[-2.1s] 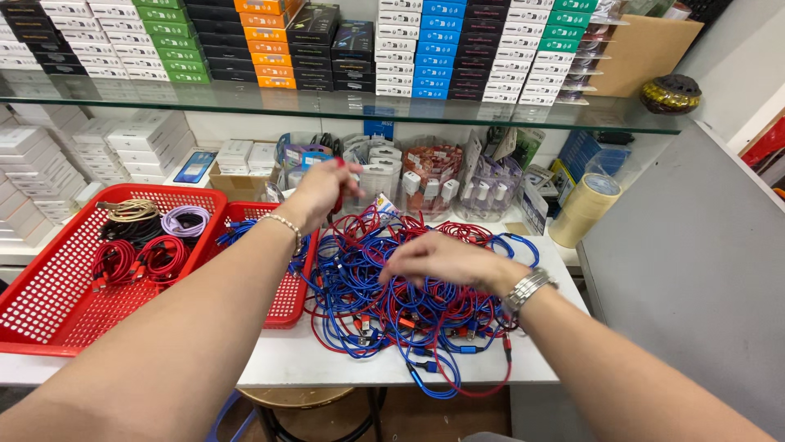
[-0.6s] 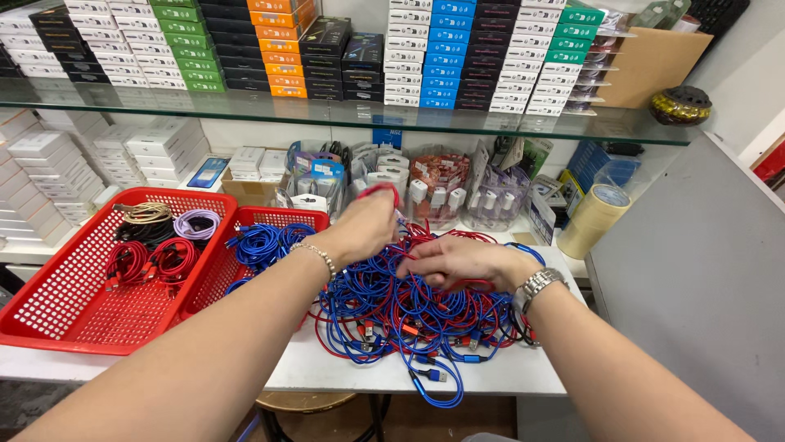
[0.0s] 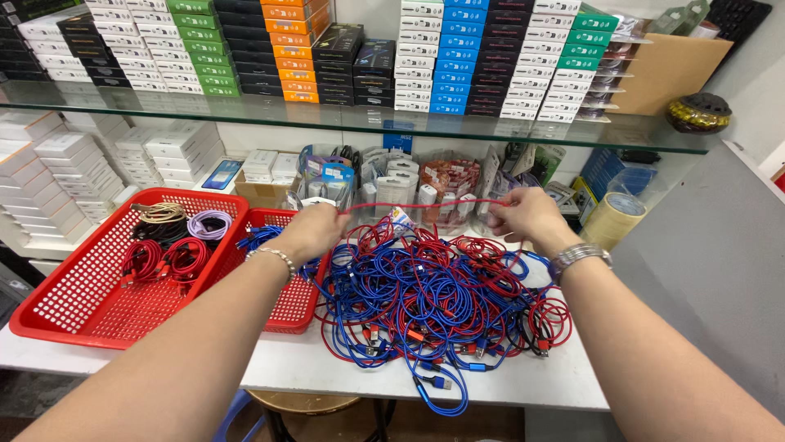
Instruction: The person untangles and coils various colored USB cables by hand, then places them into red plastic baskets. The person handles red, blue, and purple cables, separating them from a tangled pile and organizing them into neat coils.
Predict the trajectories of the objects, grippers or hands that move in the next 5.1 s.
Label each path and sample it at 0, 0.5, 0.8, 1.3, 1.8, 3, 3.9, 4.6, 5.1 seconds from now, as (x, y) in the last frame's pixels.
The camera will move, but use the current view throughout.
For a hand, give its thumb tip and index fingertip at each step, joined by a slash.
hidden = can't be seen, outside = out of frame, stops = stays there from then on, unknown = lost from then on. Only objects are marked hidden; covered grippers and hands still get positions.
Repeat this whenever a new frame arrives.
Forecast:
red braided USB cable: (399, 206) (375, 223) (363, 215) (385, 235) (377, 215) (396, 225) (400, 234) (335, 234) (201, 248)
left hand: (349, 218)/(332, 235) (363, 208)/(360, 220) (348, 184)/(352, 191) (397, 214)/(399, 245) (378, 172)/(398, 186) (394, 201)/(402, 224) (400, 233)/(404, 214) (322, 235)/(325, 230) (183, 253)/(175, 253)
right hand: (493, 212)/(495, 216) (430, 236)/(428, 209) (445, 200)/(429, 218) (423, 217)/(408, 234) (391, 265)/(373, 273) (395, 220)/(399, 213) (401, 224)/(406, 227) (352, 231)/(351, 230) (221, 237)/(226, 233)

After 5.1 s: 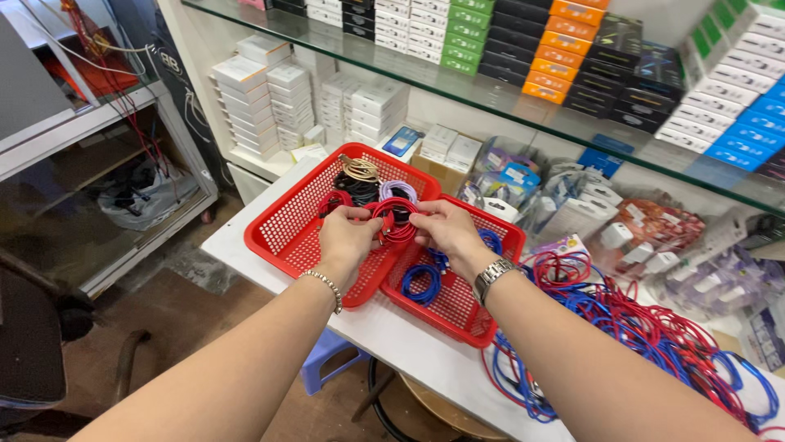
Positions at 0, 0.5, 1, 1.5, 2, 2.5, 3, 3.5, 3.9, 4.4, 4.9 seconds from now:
red braided USB cable: (395, 221) (345, 199) (347, 202) (338, 206) stops
blue braided USB cable: hidden hidden hidden hidden hidden hidden hidden (532, 324) (569, 256) (590, 240) (593, 263)
left hand: (381, 221)/(370, 216) (334, 201)/(328, 200) (339, 208)/(332, 203) (373, 209)/(366, 201) (471, 244)/(461, 233) (565, 278)/(557, 269) (572, 285)/(560, 283) (523, 330)/(504, 322) (606, 260)/(608, 261) (602, 254)/(590, 246) (589, 270)/(589, 265)
right hand: (413, 215)/(414, 211) (363, 196)/(362, 189) (360, 197)/(366, 187) (380, 208)/(385, 195) (476, 249)/(480, 238) (577, 289)/(577, 283) (614, 344)/(614, 346) (556, 339)/(548, 332) (561, 275)/(557, 258) (615, 212)/(594, 226) (642, 265)/(625, 260)

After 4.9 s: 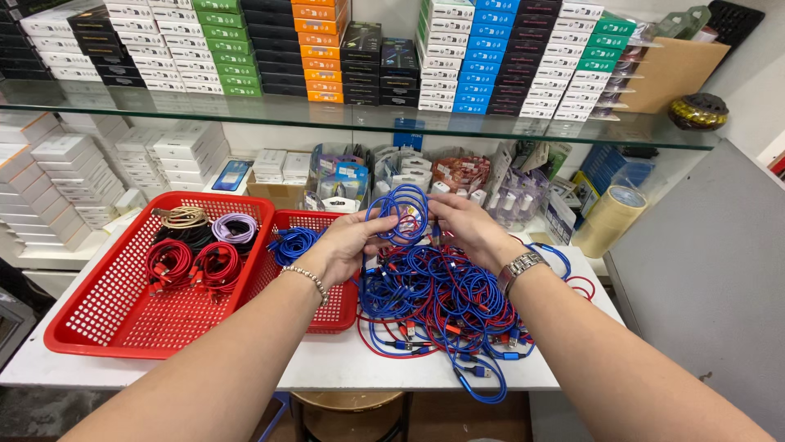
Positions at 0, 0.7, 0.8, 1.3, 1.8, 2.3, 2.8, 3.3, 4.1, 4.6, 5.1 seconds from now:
blue braided USB cable: (400, 215) (432, 240) (440, 245) (439, 253) (386, 202) (450, 271) (441, 226) (383, 210) (459, 282) (398, 216) (416, 235)
left hand: (395, 220)/(396, 217) (399, 234)/(405, 238) (413, 241)/(416, 248) (440, 248)/(426, 229) (377, 192)/(379, 196) (446, 248)/(452, 254) (434, 228)/(421, 202) (382, 207)/(387, 214) (447, 284)/(421, 298) (388, 204)/(393, 220) (412, 228)/(409, 245)
right hand: (432, 202)/(424, 203) (469, 213)/(462, 215) (462, 223)/(453, 225) (455, 231)/(444, 237) (443, 287)/(424, 287) (474, 201)/(464, 205) (438, 248)/(427, 239) (512, 300)/(506, 308) (470, 242)/(461, 255) (497, 295)/(487, 294) (471, 214)/(468, 233)

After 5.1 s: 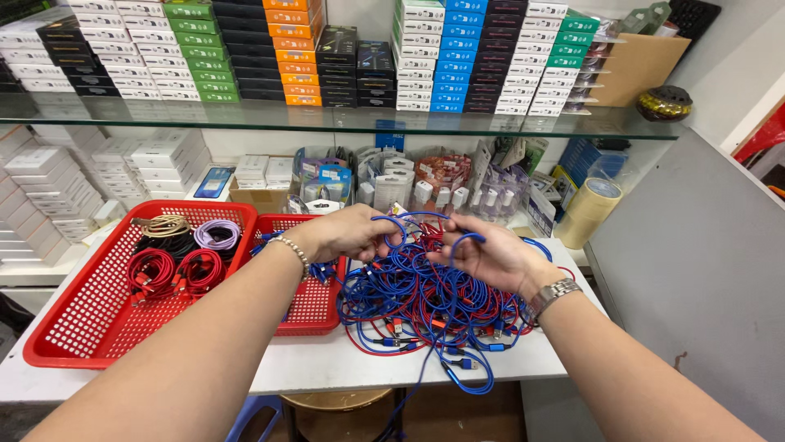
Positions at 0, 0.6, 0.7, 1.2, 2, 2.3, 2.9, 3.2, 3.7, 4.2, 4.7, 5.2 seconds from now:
blue braided USB cable: (399, 233) (387, 220) (407, 229) (404, 239) (340, 260) (343, 275) (399, 197) (376, 255) (434, 222) (388, 254) (385, 198) (418, 228)
left hand: (395, 227)/(393, 244) (381, 211)/(392, 220) (410, 223)/(409, 233) (412, 213)/(408, 228) (387, 217)/(382, 234) (391, 219)/(393, 239) (403, 148)/(421, 153) (394, 241)/(398, 248) (433, 183)/(454, 190) (408, 235)/(408, 260) (402, 188)/(404, 200) (416, 191)/(427, 203)
right hand: (452, 210)/(450, 228) (490, 295)/(477, 284) (449, 248)/(440, 229) (434, 236)/(429, 242) (411, 222)/(402, 241) (418, 229)/(407, 243) (384, 279)/(365, 292) (430, 234)/(425, 254) (422, 241)/(414, 248) (460, 217)/(455, 230) (392, 263)/(371, 279) (447, 231)/(442, 240)

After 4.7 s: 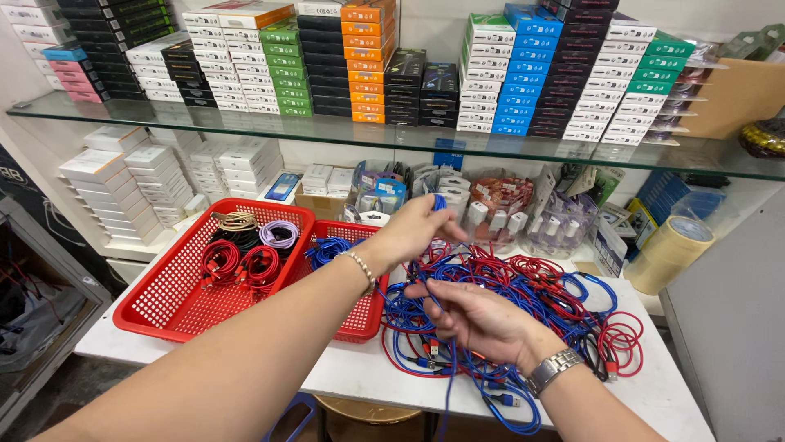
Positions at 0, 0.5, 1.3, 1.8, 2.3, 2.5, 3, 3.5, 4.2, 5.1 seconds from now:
blue braided USB cable: (437, 215) (467, 248) (457, 233) (435, 278) (450, 240) (438, 243) (440, 245) (456, 240) (463, 239) (476, 235)
left hand: (455, 207)/(455, 219) (467, 211)/(478, 224) (450, 194)/(462, 204) (448, 261)/(431, 285) (453, 201)/(469, 211) (446, 216)/(457, 223) (439, 215)/(441, 220) (446, 235)/(446, 242) (454, 234)/(456, 234) (458, 232)/(466, 238)
right hand: (436, 280)/(414, 293) (498, 256)/(491, 264) (491, 260)/(480, 269) (455, 288)/(443, 298) (462, 269)/(457, 271) (443, 266)/(435, 269) (477, 244)/(453, 249) (492, 238)/(479, 246) (475, 270)/(477, 269) (504, 254)/(495, 253)

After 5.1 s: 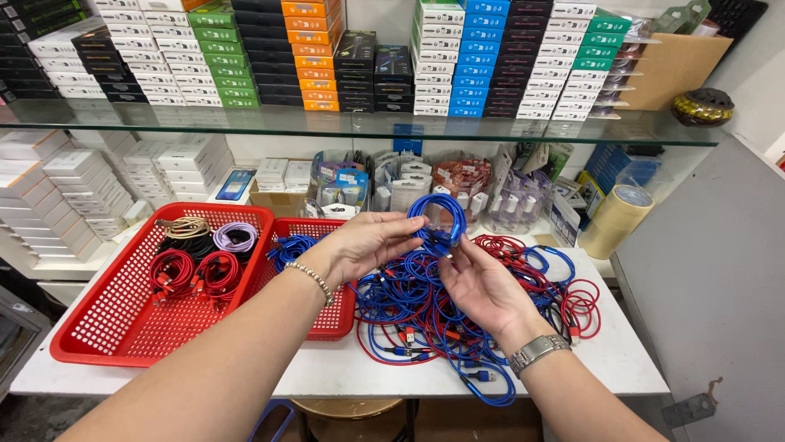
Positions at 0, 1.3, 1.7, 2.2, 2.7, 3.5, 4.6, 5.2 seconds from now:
blue braided USB cable: (437, 222) (412, 219) (429, 227) (420, 246) (416, 256) (297, 288) (309, 301) (295, 297)
left hand: (418, 221)/(427, 226) (406, 222)/(402, 224) (424, 238)/(422, 240) (404, 239)/(399, 240) (398, 235)/(408, 252) (270, 276)/(267, 266) (337, 273)/(343, 277) (327, 264)/(337, 270)
right hand: (465, 238)/(456, 238) (421, 245)/(420, 251) (435, 232)/(430, 233) (420, 248)/(421, 243) (413, 259)/(409, 255) (305, 284)/(310, 272) (329, 267)/(324, 266) (352, 245)/(345, 246)

